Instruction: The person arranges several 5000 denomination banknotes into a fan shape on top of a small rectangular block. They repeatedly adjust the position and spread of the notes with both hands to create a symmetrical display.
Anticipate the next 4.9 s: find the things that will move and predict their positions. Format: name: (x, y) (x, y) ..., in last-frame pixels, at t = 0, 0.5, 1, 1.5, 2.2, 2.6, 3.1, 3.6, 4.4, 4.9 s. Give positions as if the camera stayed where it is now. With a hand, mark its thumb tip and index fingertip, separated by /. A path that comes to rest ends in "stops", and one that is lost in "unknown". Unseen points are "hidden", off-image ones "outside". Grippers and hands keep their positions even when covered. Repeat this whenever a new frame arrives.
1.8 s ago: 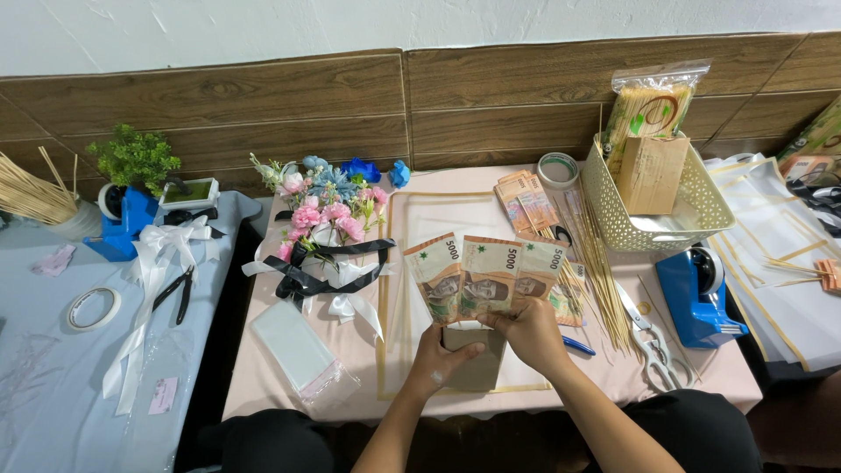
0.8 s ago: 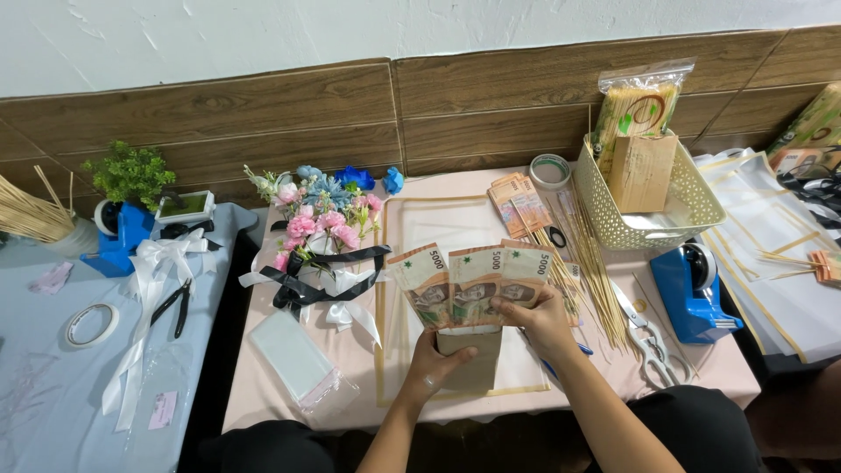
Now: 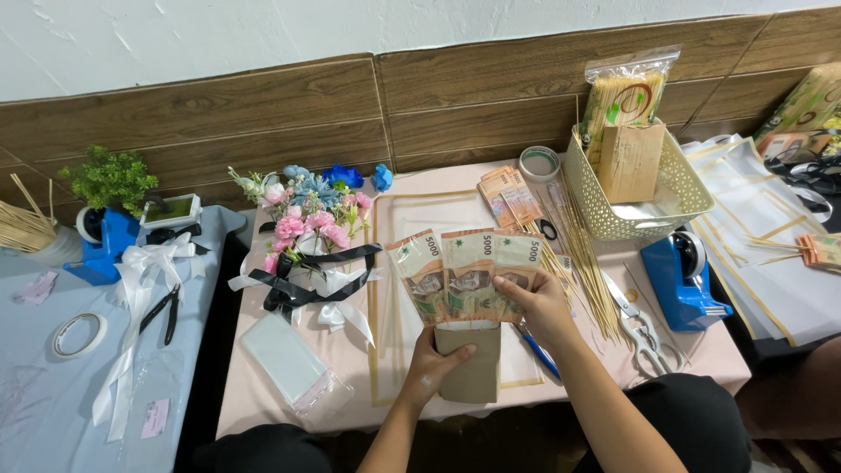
brown paper-wrapped foam block: (469, 363) (459, 356) (458, 359) (461, 362) (454, 355) (454, 354) (455, 354) stops
5000 banknote on a skewer: (420, 276) (403, 270) (404, 276) (412, 279) (394, 276) (395, 276) (398, 277) (400, 274) (407, 273) (409, 273)
5000 banknote on a skewer: (469, 275) (449, 265) (456, 274) (463, 281) (442, 272) (442, 272) (448, 274) (450, 271) (455, 268) (457, 268)
5000 banknote on a skewer: (515, 276) (494, 266) (502, 275) (512, 284) (487, 270) (488, 269) (497, 272) stops
left hand: (474, 344)/(460, 324) (461, 335)/(445, 311) (464, 342)/(455, 313) (467, 348)/(456, 324) (456, 341)/(449, 320) (455, 339)/(450, 322) (459, 341)/(449, 318) stops
right hand: (496, 280)/(493, 275) (482, 300)/(477, 279) (492, 297)/(488, 272) (518, 288)/(512, 260) (486, 324)/(473, 300) (480, 317)/(473, 316) (478, 320)/(472, 313) (478, 318)/(469, 310) (480, 311)/(517, 314) (479, 308)/(473, 301)

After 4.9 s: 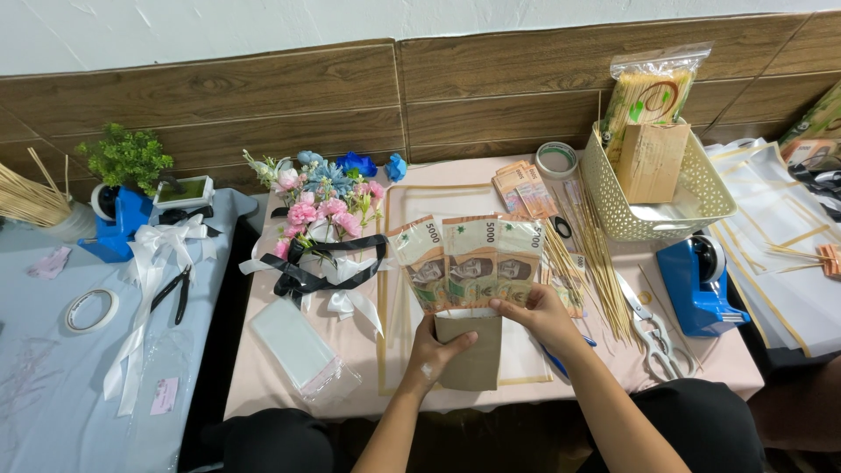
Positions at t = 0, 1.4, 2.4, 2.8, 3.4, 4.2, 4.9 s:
brown paper-wrapped foam block: (469, 351) (461, 344) (465, 343) (465, 327) (465, 340) (457, 347) (445, 342)
5000 banknote on a skewer: (422, 264) (404, 264) (407, 265) (421, 237) (399, 255) (382, 262) (413, 278)
5000 banknote on a skewer: (470, 261) (452, 259) (456, 260) (469, 244) (442, 270) (418, 267) (377, 247)
5000 banknote on a skewer: (516, 263) (499, 257) (502, 257) (519, 251) (496, 276) (482, 280) (492, 283)
left hand: (476, 333)/(460, 313) (482, 332)/(457, 310) (481, 330)/(453, 310) (440, 310)/(405, 303) (447, 312)/(443, 309) (428, 306)/(428, 313) (404, 290)/(404, 281)
right hand: (492, 302)/(486, 295) (472, 340)/(474, 300) (477, 339)/(483, 283) (464, 330)/(470, 294) (457, 340)/(459, 303) (448, 349)/(454, 312) (442, 347)/(449, 308)

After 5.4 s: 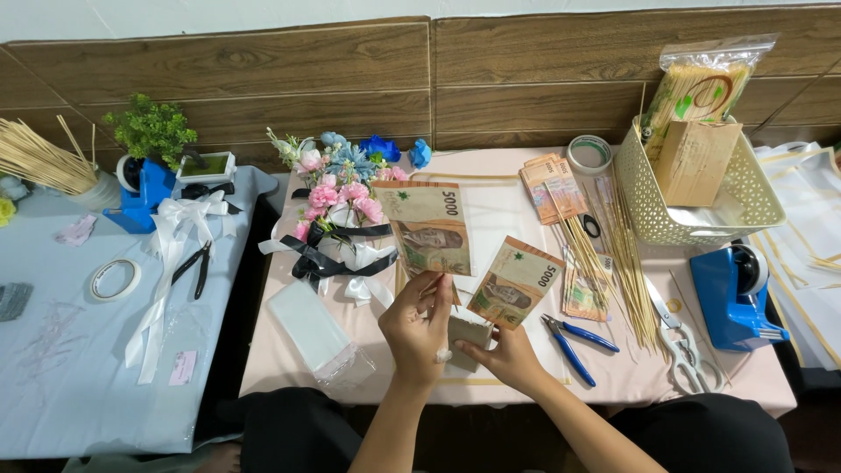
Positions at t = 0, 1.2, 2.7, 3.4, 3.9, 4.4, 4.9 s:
brown paper-wrapped foam block: (468, 339) (469, 343) (466, 366) (470, 361) (475, 355) (465, 354) (469, 371)
5000 banknote on a skewer: hidden (410, 255) (404, 258) (408, 257) (414, 251) (412, 252) (424, 288)
5000 banknote on a skewer: (427, 229) (446, 225) (442, 211) (445, 223) (456, 231) (452, 237) (448, 249)
5000 banknote on a skewer: (515, 282) (514, 286) (493, 270) (496, 269) (504, 264) (501, 262) (493, 270)
left hand: (447, 283)/(441, 274) (452, 282)/(449, 273) (445, 287)/(441, 281) (447, 297)/(445, 294) (453, 302)/(453, 304) (452, 292)/(443, 297) (434, 264)/(415, 247)
right hand: (458, 343)/(465, 302) (458, 344)/(466, 305) (454, 358)/(462, 328) (463, 353)/(468, 329) (467, 347)/(474, 324) (459, 345)/(468, 317) (473, 358)/(475, 328)

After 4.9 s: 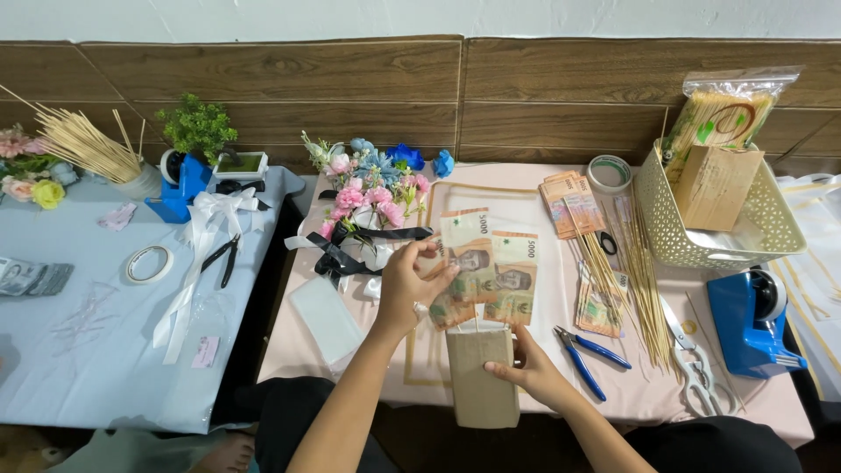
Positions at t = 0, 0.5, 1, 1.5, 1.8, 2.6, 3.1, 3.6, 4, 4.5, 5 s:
5000 banknote on a skewer: (443, 292) (436, 309) (434, 304) (422, 270) (419, 267) (422, 266) (421, 264) (416, 268) (411, 268) (428, 280) (436, 271)
5000 banknote on a skewer: (469, 255) (452, 267) (453, 271) (467, 284) (467, 281) (470, 287) (469, 289) (465, 290) (461, 287) (483, 291) (481, 273)
5000 banknote on a skewer: (511, 279) (499, 282) (500, 288) (511, 283) (511, 279) (514, 281) (514, 283) (513, 285) (512, 288) (536, 288) (523, 275)
left hand: (455, 268)/(437, 251) (459, 276)/(431, 297) (462, 281)/(445, 300) (474, 294)/(470, 294) (473, 292)/(451, 311) (477, 297)/(446, 315) (472, 290)/(451, 265) (475, 296)/(463, 304) (470, 292)/(459, 305) (448, 291)/(384, 247) (473, 306)/(474, 280)
right hand: (488, 362)/(490, 334) (486, 367)/(488, 337) (485, 367)/(487, 340) (489, 363)/(492, 335) (492, 358)/(496, 327) (493, 360)/(497, 331) (490, 363)/(492, 334) (486, 366)/(491, 335) (485, 370)/(489, 343) (501, 363)/(503, 333) (502, 358)/(510, 324)

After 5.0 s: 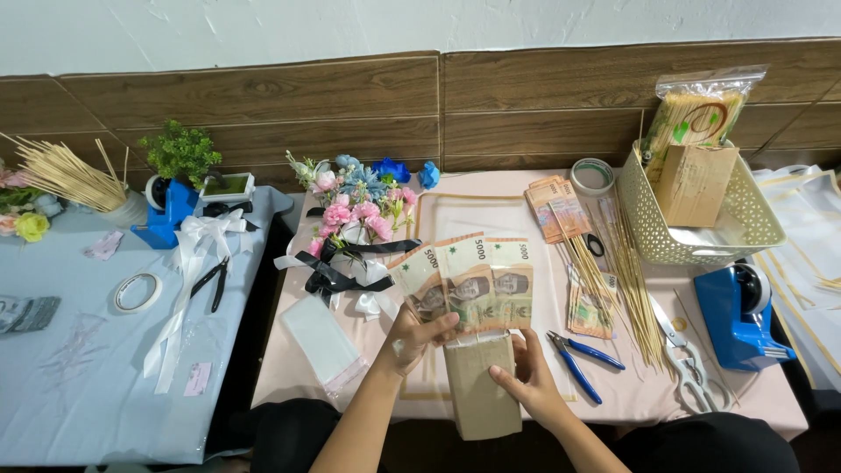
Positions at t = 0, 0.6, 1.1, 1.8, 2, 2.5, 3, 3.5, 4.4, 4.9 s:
brown paper-wrapped foam block: (482, 385) (487, 383) (486, 383) (486, 381) (484, 381) (488, 374) (487, 377) (482, 354) (466, 349) (476, 341)
5000 banknote on a skewer: (422, 284) (442, 290) (448, 281) (443, 283) (440, 283) (441, 278) (435, 282) (432, 283) (441, 298) (443, 296)
5000 banknote on a skewer: (468, 282) (489, 298) (491, 289) (488, 284) (485, 284) (489, 280) (484, 283) (485, 281) (494, 287) (557, 226)
5000 banknote on a skewer: (510, 282) (537, 296) (538, 293) (530, 287) (528, 286) (532, 281) (527, 282) (530, 272) (532, 271) (515, 273)
left hand: (460, 317)/(461, 291) (478, 325)/(482, 310) (487, 326)/(476, 299) (478, 323)/(479, 313) (476, 324)/(479, 317) (460, 316)/(464, 308) (456, 314)/(457, 315) (492, 339)/(487, 317) (477, 341)/(473, 315) (486, 342)/(468, 314)
right hand: (492, 367)/(500, 332) (519, 332)/(524, 294) (504, 316)/(519, 301) (495, 339)/(490, 324) (486, 356)/(486, 326) (489, 359)/(501, 327) (492, 357)/(499, 320) (510, 343)/(535, 319) (480, 322)/(483, 323) (507, 273)/(512, 280)

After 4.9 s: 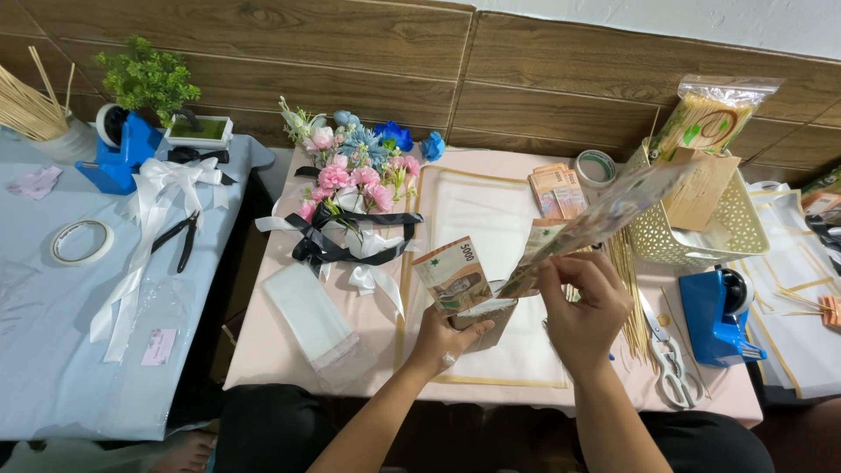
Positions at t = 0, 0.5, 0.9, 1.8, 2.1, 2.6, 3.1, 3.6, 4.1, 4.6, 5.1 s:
5000 banknote on a skewer: (608, 214) (562, 215) (550, 213) (525, 223) (516, 233) (510, 246) (506, 256) (502, 267) (497, 268) (508, 267) (507, 275)
5000 banknote on a skewer: (532, 259) (550, 252) (564, 246) (559, 252) (555, 260) (550, 262) (549, 265) (548, 266) (545, 263) (535, 282) (535, 287)
right hand: (545, 259)/(550, 266) (523, 266)/(529, 270) (517, 264)/(523, 269) (503, 275)/(508, 281) (498, 285)/(501, 287) (497, 292)/(497, 296) (492, 300)/(494, 306) (490, 311)/(490, 316) (530, 296)/(572, 271) (502, 274)/(505, 234) (507, 285)/(512, 266)

